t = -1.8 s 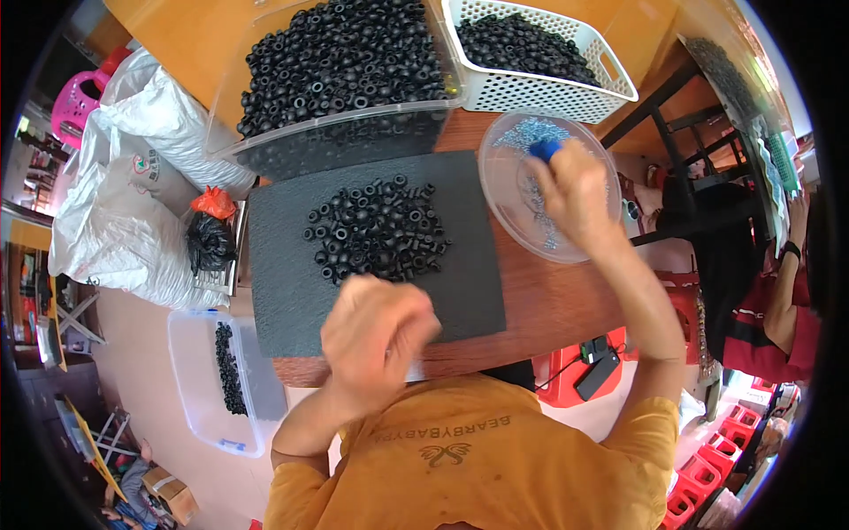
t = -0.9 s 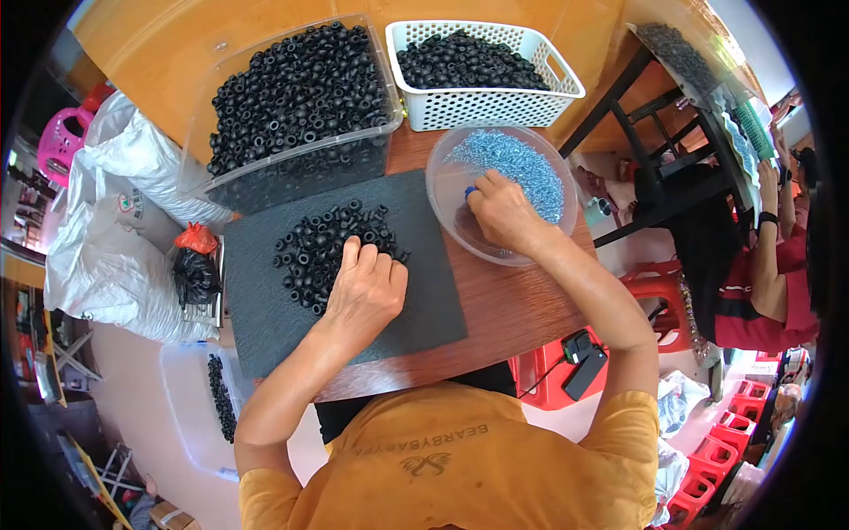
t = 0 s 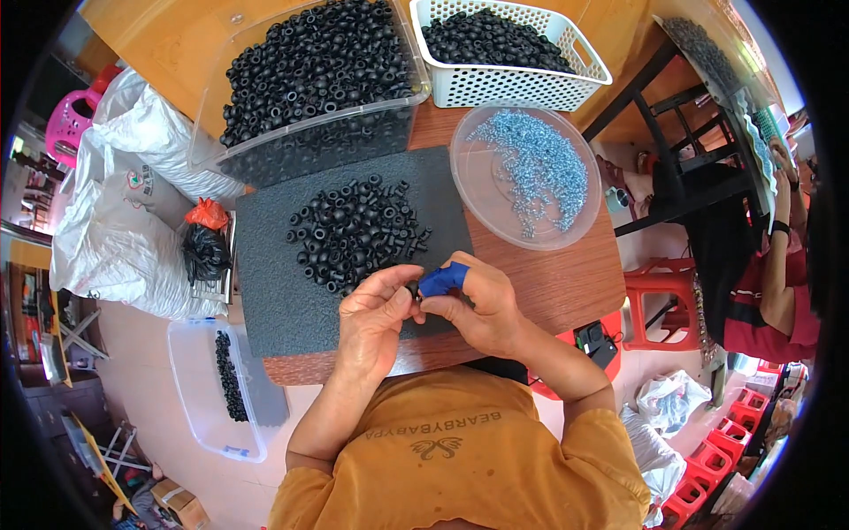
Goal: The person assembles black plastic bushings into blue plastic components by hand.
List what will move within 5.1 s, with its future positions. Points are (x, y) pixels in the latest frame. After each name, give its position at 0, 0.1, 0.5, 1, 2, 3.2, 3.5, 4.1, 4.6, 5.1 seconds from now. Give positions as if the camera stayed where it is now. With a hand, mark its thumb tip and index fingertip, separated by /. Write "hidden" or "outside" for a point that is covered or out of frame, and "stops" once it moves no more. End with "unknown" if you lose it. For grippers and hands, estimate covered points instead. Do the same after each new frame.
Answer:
small black plastic bushing: (421, 246) (421, 246) (421, 246) (419, 246) (416, 297) (427, 298) hidden hidden hidden hidden
left hand: (409, 292)/(414, 272) (411, 297)/(415, 276) (418, 306)/(423, 292) (407, 308)/(412, 298) (407, 297)/(411, 285) (414, 305)/(420, 289) (417, 306)/(421, 289) (412, 305)/(416, 293) (416, 307)/(416, 293) (418, 304)/(423, 295)
right hand: (429, 305)/(434, 297) (429, 303)/(436, 296) (426, 304)/(440, 298) (433, 255)/(440, 249) (425, 305)/(421, 295) (435, 303)/(434, 290) (433, 305)/(432, 293) stops

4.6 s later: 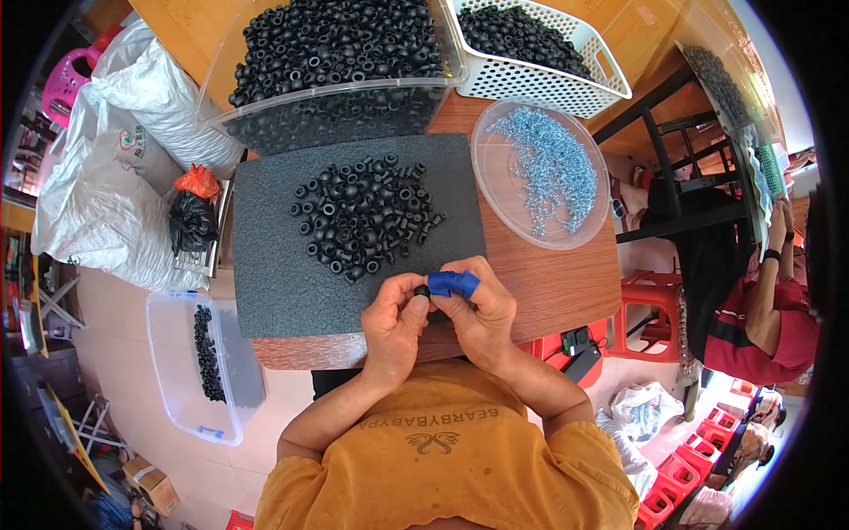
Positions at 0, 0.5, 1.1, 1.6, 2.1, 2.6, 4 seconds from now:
right hand: (436, 292)/(436, 283) (442, 294)/(441, 283) (425, 306)/(435, 269) (431, 302)/(440, 282) (433, 298)/(441, 283) (438, 291)/(447, 284) (438, 290)/(438, 279)

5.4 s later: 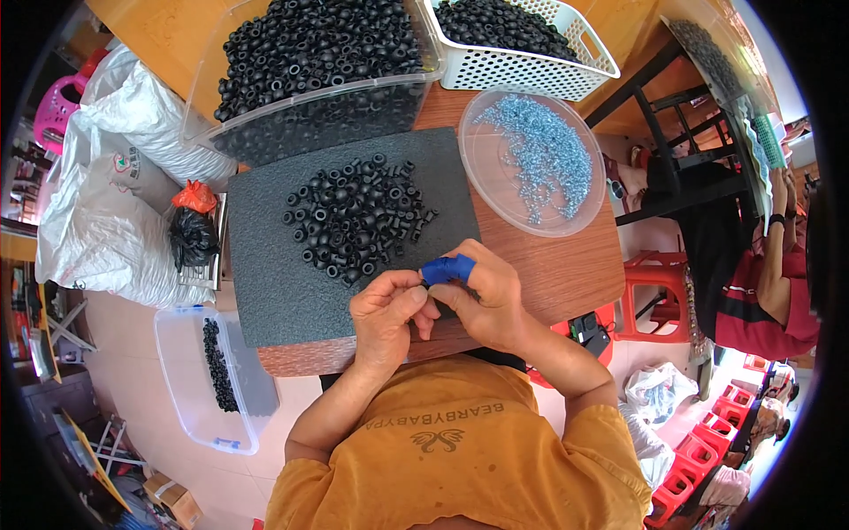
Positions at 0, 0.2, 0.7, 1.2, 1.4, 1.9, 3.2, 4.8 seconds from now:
left hand: (418, 287)/(422, 279) (413, 285)/(416, 278) (418, 285)/(417, 276) (421, 289)/(432, 288) (422, 292)/(433, 291) (381, 309)/(377, 296) (389, 294)/(387, 283) (419, 296)/(418, 285)
right hand: (435, 292)/(435, 275) (429, 296)/(435, 267) (423, 300)/(443, 298) (427, 304)/(451, 300) (429, 310)/(455, 302) (453, 250)/(483, 255) (515, 189)/(527, 187) (475, 152)/(481, 149)

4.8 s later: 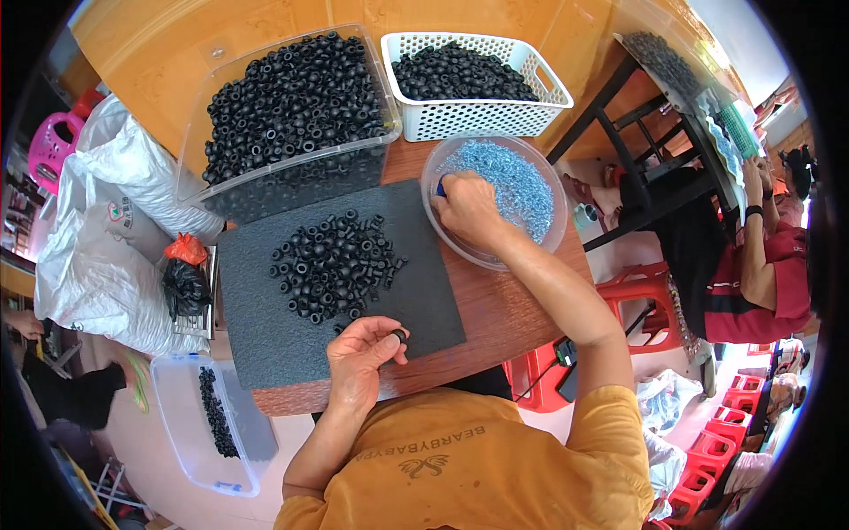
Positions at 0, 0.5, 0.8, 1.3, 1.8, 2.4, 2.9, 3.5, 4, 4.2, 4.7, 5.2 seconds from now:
round black plastic cap: (398, 337) (395, 326) (393, 319) (399, 329) (404, 350) (327, 373) (352, 350) (388, 340) (394, 338) stops
small black plastic bushing: (340, 329) (340, 329) (340, 329) (340, 329) (340, 329) (358, 332) (375, 335) (391, 339) (397, 337) (397, 337) hidden hidden
tiny bluish metal spring: hidden hidden (421, 297) (400, 325) hidden hidden hidden hidden hidden hidden hidden hidden
left hand: (396, 337)/(395, 326) (390, 328)/(392, 313) (385, 319)/(391, 308) (396, 331)/(398, 316) (399, 352)/(401, 338) (323, 381)/(323, 365) (346, 351)/(348, 338) (383, 344)/(389, 329) (393, 344)/(395, 328) (394, 344)/(397, 327) (397, 343)/(398, 328) (399, 341)/(406, 328)
right hand: (442, 198)/(448, 195) (456, 201)/(465, 199) (431, 298)/(444, 290) (411, 334)/(421, 327) (412, 326)/(420, 320) (351, 354)/(358, 347) (388, 337)/(387, 330) (404, 343)/(405, 334) (409, 337)/(409, 329) stops

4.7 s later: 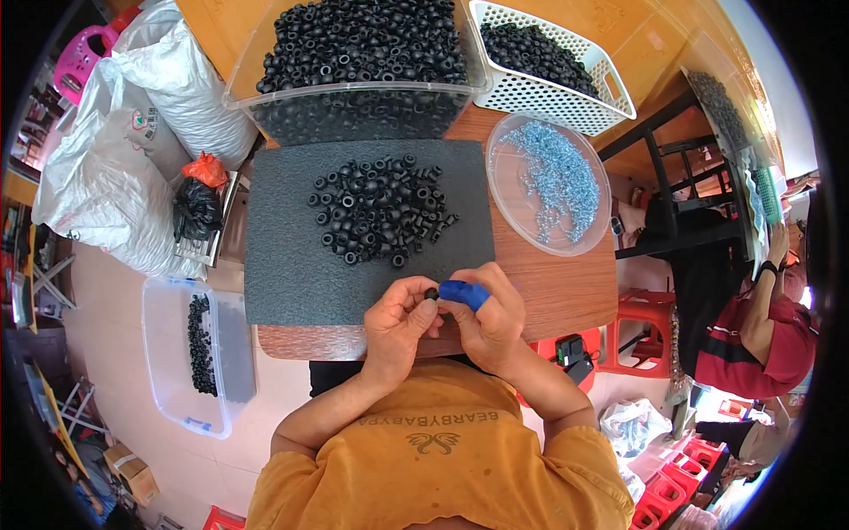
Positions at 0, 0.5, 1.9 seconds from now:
left hand: (433, 300)/(436, 285) (435, 298)/(443, 286) (431, 297)/(445, 302)
right hand: (448, 299)/(450, 286) (446, 295)/(451, 283) (439, 310)/(464, 308)

